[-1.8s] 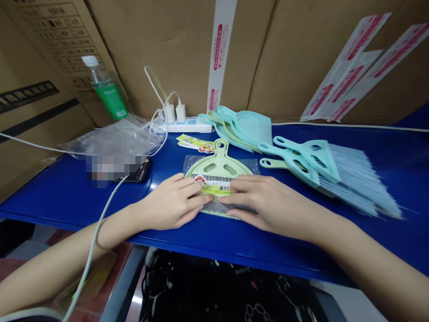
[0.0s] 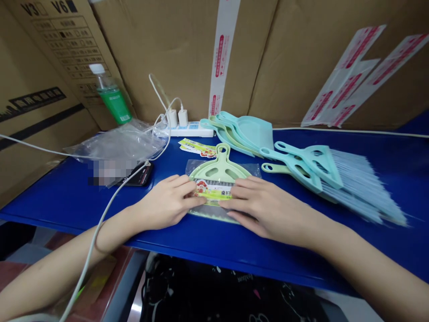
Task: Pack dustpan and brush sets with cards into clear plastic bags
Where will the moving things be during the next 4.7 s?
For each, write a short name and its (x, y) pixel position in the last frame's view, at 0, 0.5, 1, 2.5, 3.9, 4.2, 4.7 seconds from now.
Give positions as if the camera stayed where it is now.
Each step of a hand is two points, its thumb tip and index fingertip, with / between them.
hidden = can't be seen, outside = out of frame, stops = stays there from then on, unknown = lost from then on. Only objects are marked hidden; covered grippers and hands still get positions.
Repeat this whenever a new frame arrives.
left hand: (192, 200)/(205, 201) (179, 186)/(186, 200) (191, 190)/(184, 199) (203, 209)/(213, 204) (219, 217)/(221, 202) (217, 214)/(222, 200) (193, 212)/(205, 195)
right hand: (228, 211)/(221, 211) (250, 213)/(252, 219) (253, 203)/(267, 213) (231, 216)/(220, 215) (231, 218)/(219, 202) (230, 216)/(219, 199) (244, 226)/(238, 200)

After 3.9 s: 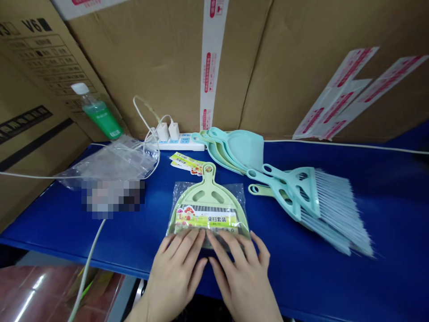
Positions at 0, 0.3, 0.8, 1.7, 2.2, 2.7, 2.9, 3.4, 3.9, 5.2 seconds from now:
left hand: (202, 254)/(207, 234) (201, 250)/(207, 231) (180, 246)/(191, 227) (170, 245)/(182, 229) stops
right hand: (214, 253)/(205, 233) (213, 249)/(205, 229) (227, 256)/(223, 229) (231, 260)/(227, 231) (233, 259)/(228, 233) (233, 258)/(227, 233) (233, 258)/(227, 233) (233, 259)/(228, 234) (233, 259)/(227, 233) (232, 256)/(238, 225)

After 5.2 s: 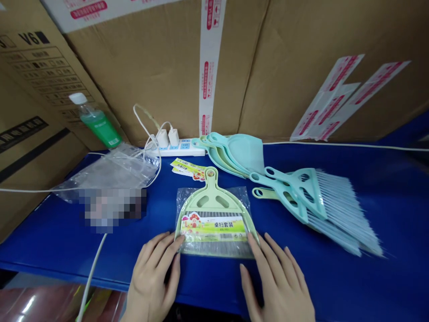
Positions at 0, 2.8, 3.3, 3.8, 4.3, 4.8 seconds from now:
bagged green dustpan and brush set: (212, 216) hidden hidden (310, 167) stops
bunch of hand brushes: (317, 203) (349, 223) (323, 247) (310, 240) (318, 238) (320, 241)
left hand: (174, 254)/(186, 239) (280, 200)/(276, 194) (255, 218)/(258, 208) (262, 239)/(259, 202) (244, 177)/(246, 176) (243, 176)/(242, 178)

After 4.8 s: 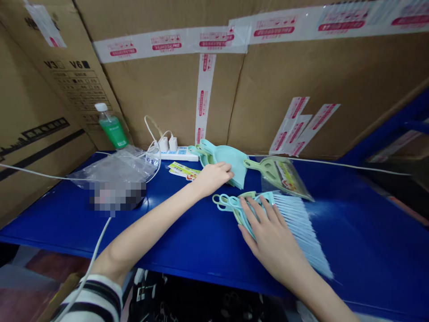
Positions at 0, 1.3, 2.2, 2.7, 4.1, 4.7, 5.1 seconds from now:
bunch of hand brushes: (275, 224) (267, 219) (267, 219) (267, 219) (267, 219) (267, 214) (273, 217)
light blue dustpan: (231, 161) (187, 217) (198, 227) (197, 220) (199, 227) (195, 230) (193, 229)
light blue hand brush: hidden (211, 222) (197, 225) (197, 221) (198, 225) (193, 227) (191, 226)
left hand: (225, 176)/(225, 179) (144, 224)/(153, 213) (173, 209)/(176, 214) (175, 208)/(181, 212) (175, 212)/(182, 212) (168, 211)/(176, 211) (167, 209)/(175, 210)
right hand: (241, 221)/(235, 198) (184, 221)/(171, 205) (190, 249)/(179, 219) (195, 254)/(179, 221) (195, 257)/(182, 217) (234, 199)/(216, 192) (243, 200)/(220, 194)

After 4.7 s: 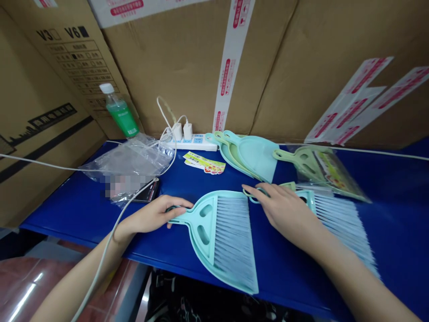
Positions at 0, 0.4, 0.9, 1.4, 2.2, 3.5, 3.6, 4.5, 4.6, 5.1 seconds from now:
bunch of hand brushes: (318, 221) (329, 225) (335, 228) stops
yellow-green printed label card: hidden hidden hidden (200, 164) (206, 165) (233, 235) (232, 236) (236, 237) stops
left hand: (188, 210)/(195, 208) (187, 207)/(194, 207) (186, 209)/(193, 208) (187, 213)/(193, 219) (187, 214)/(192, 219) (188, 214)/(194, 216) (188, 214)/(193, 217) (188, 212)/(196, 214) (189, 212)/(198, 213) (160, 177)/(165, 176)
right hand: (265, 197)/(240, 187) (279, 199)/(246, 190) (275, 196)/(251, 187) (221, 171)/(214, 173) (222, 176)/(221, 181) (231, 252)/(221, 200) (230, 256)/(221, 202) (232, 209)/(225, 184) (237, 199)/(225, 187) (262, 193)/(234, 185)

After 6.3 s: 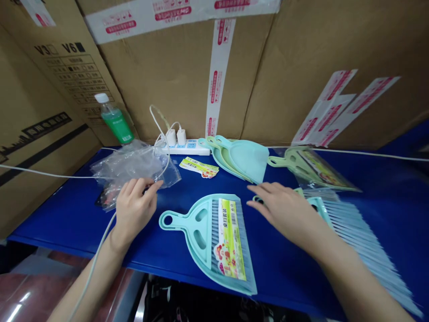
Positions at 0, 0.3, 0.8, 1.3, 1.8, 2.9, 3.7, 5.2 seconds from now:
bunch of hand brushes: (328, 228) (323, 225) (322, 222) (326, 223) (343, 234) (359, 239) stops
light blue dustpan: (218, 238) (218, 238) (218, 238) (218, 238) (218, 238) (217, 237) (243, 222) (249, 228)
light blue hand brush: (212, 233) (212, 233) (212, 233) (212, 233) (212, 233) (212, 233) (236, 219) (242, 221)
yellow-green printed label card: (230, 239) (230, 239) (230, 239) (230, 239) (230, 239) (229, 238) (256, 224) (262, 229)
clear plastic bag: (144, 168) (145, 170) (144, 172) (146, 171) (148, 171) (146, 197) (155, 209) (179, 207)
left hand: (149, 187)/(162, 183) (150, 189)/(163, 186) (151, 189)/(163, 189) (151, 189)/(165, 188) (153, 189)/(166, 189) (155, 225)/(169, 224) (156, 240)/(172, 241) (195, 216)/(205, 205)
right hand: (254, 195)/(247, 190) (271, 175)/(281, 182) (268, 175)/(272, 173) (274, 220)/(265, 196) (284, 214)/(271, 213) (231, 196)/(223, 192) (248, 179)/(245, 188) (259, 184)/(250, 194)

